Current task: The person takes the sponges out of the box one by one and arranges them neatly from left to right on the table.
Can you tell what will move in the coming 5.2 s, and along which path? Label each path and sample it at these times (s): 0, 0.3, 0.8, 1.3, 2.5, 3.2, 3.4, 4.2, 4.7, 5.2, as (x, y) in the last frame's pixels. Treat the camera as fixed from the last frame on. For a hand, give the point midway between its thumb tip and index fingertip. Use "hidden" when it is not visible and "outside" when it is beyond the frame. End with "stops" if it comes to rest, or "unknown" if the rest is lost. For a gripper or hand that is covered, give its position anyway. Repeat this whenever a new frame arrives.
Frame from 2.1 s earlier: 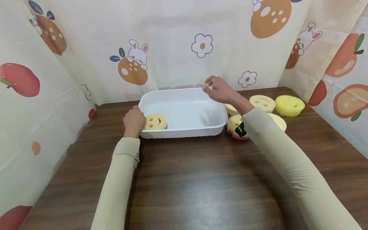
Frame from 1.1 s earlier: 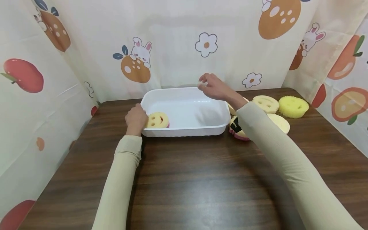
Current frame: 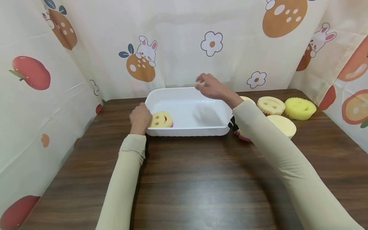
right hand: (196, 83) (195, 81) (191, 82) (188, 83) (178, 84) (175, 83) (175, 83) (169, 92) (166, 98) (165, 100)

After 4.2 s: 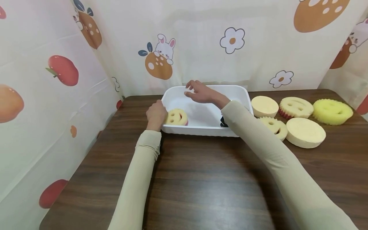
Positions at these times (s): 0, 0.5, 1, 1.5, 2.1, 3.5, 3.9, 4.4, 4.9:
right hand: (185, 90) (182, 97) (181, 99) (181, 101) (179, 108) (182, 114) (184, 114) (185, 114) (187, 112)

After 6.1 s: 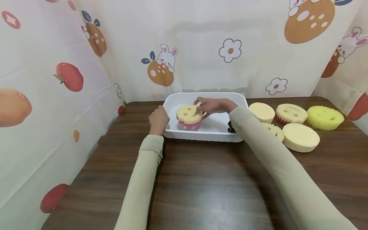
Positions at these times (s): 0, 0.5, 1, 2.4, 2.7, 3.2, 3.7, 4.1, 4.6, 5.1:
yellow and pink smiley sponge: (189, 116) (194, 111) (197, 106) (217, 97) (221, 97) (227, 98) (238, 97) (248, 100) (260, 100) (274, 105)
right hand: (195, 109) (199, 104) (203, 99) (225, 91) (229, 91) (235, 91) (247, 90) (258, 93) (271, 93) (287, 96)

